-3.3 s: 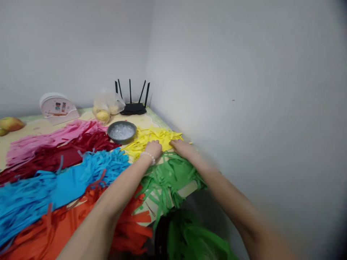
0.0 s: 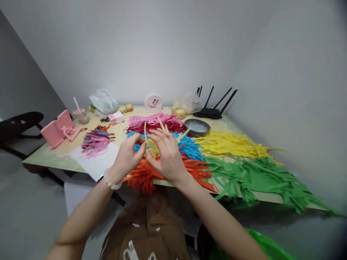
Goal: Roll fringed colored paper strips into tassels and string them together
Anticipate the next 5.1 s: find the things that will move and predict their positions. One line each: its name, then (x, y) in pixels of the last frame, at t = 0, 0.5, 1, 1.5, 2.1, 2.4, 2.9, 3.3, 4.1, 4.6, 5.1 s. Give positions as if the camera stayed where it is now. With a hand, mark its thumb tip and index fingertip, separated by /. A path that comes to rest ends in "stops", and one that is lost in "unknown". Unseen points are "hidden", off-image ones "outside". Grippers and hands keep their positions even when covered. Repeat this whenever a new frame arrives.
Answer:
yellow fringed paper strip: (153, 147) (137, 153) (146, 155) (148, 156) (155, 157) (151, 158) (152, 160) stops
left hand: (145, 144)/(146, 147) (127, 154)/(128, 154) (130, 155)/(139, 149) (129, 163)/(137, 159) (144, 157)/(133, 162) (143, 157)/(136, 163) (134, 162)/(140, 163) (140, 161)/(135, 162) (141, 160)/(139, 161) (138, 160)/(143, 160) (141, 162)/(141, 159)
right hand: (149, 150)/(144, 137) (150, 154)/(143, 151) (167, 156)/(159, 152) (177, 160)/(167, 161) (172, 162)/(160, 143) (158, 160)/(166, 163) (167, 164)/(168, 165) (171, 167)/(168, 168) (162, 164)/(167, 168) (165, 165)/(162, 164) (166, 166)/(162, 163)

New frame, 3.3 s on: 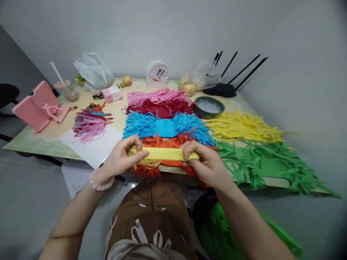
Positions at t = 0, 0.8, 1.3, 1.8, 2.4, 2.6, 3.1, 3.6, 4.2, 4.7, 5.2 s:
yellow fringed paper strip: (164, 154) (164, 155) (164, 156) (164, 155) (164, 156) (165, 155) (164, 165) (169, 165) (165, 157) hidden hidden
left hand: (149, 153)/(141, 153) (150, 152)/(147, 153) (147, 153)/(152, 152) (150, 154)/(148, 150) (150, 154)/(154, 153) (150, 155)/(155, 155) (151, 162)/(159, 161) (157, 163)/(165, 165) (157, 154)/(167, 150) unknown
right hand: (188, 160)/(187, 162) (179, 157)/(184, 161) (183, 159)/(179, 157) (183, 159)/(177, 154) (182, 158)/(178, 154) (182, 158)/(180, 159) (187, 168)/(175, 175) (173, 163)/(164, 163) (164, 155)/(159, 157) (205, 94)/(202, 97) (201, 91)/(202, 93)

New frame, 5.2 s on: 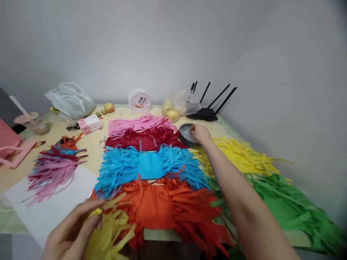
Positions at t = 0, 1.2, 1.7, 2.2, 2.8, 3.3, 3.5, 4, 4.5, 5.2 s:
yellow fringed paper strip: hidden (109, 239) (112, 232) (114, 244) (17, 178) hidden hidden hidden hidden hidden
green fringed paper strip: (285, 209) (285, 209) (285, 209) (285, 209) (285, 209) (285, 209) (285, 209) (284, 200) (285, 202) (294, 202)
right hand: (185, 123)/(186, 125) (102, 241)/(103, 239) (109, 237)/(108, 234) (106, 245)/(107, 247) outside (331, 242)/(311, 230) (310, 230)/(285, 212) (309, 220)/(298, 216) (311, 221)/(300, 218) (284, 211)/(267, 197)

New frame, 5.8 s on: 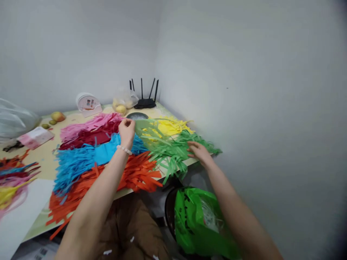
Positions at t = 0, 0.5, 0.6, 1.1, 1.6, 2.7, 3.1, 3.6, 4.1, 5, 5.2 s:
green fringed paper strip: (147, 130) (99, 137) (95, 150) (84, 176) (95, 182) (95, 190) (94, 186) (97, 184) (97, 188) (95, 185) (96, 185)
left hand: (133, 122)/(133, 124) (77, 149)/(79, 149) (73, 166)/(76, 166) (49, 186)/(50, 193) (53, 192)/(64, 186) (64, 202)/(58, 213) (57, 199)/(55, 198) (50, 204)/(55, 211) (69, 205)/(71, 189) (54, 204)/(60, 207) (57, 203)/(61, 208)
right hand: (187, 143)/(186, 142) (116, 160)/(116, 145) (83, 172)/(73, 158) (70, 180)/(79, 181) (93, 179)/(90, 179) (87, 197)/(87, 191) (93, 186)/(96, 185) (110, 184)/(101, 194) (99, 191)/(95, 193) (99, 186)/(95, 191) (101, 186)/(96, 191)

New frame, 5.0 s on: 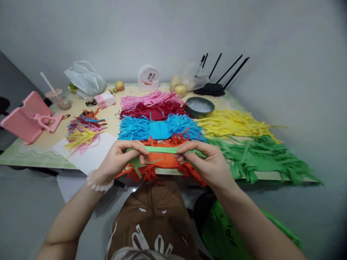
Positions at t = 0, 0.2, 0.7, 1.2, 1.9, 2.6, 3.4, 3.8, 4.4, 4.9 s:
green fringed paper strip: (162, 150) (161, 150) (162, 149) (161, 150) (159, 148) (163, 156) (158, 155) (146, 138) (134, 147) (125, 153)
left hand: (145, 150)/(148, 155) (143, 151)/(147, 156) (149, 151)/(151, 148) (150, 149)/(153, 148) (144, 150)/(151, 148) (157, 157)/(160, 159) (144, 142)/(152, 139) (130, 127)/(134, 125) unknown
right hand: (180, 152)/(177, 155) (180, 153)/(176, 155) (178, 150)/(173, 144) (174, 150)/(169, 148) (176, 151)/(168, 149) (177, 160)/(166, 163) (149, 143)/(147, 144) (149, 126)/(145, 124) unknown

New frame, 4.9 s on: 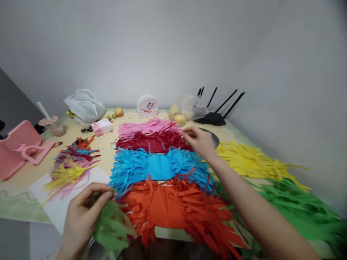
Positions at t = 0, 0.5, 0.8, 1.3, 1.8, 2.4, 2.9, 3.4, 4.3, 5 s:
green fringed paper strip: (113, 224) outside outside outside outside outside outside outside (64, 185) (64, 185)
left hand: (115, 191)/(112, 191) (132, 225)/(133, 227) (133, 239)/(134, 245) (135, 246)/(137, 246) (137, 239)/(138, 247) (136, 240)/(136, 224) (137, 245)/(137, 231) (48, 226)/(56, 229) (121, 193)/(123, 187) (170, 223)/(168, 215)
right hand: (182, 135)/(181, 136) (137, 230)/(139, 223) (137, 238)/(141, 231) (138, 244)/(141, 241) (139, 237)/(141, 235) (140, 230)/(143, 228) (137, 235)/(140, 236) (131, 246)/(129, 235) (178, 228)/(170, 216) (187, 221)/(185, 223)

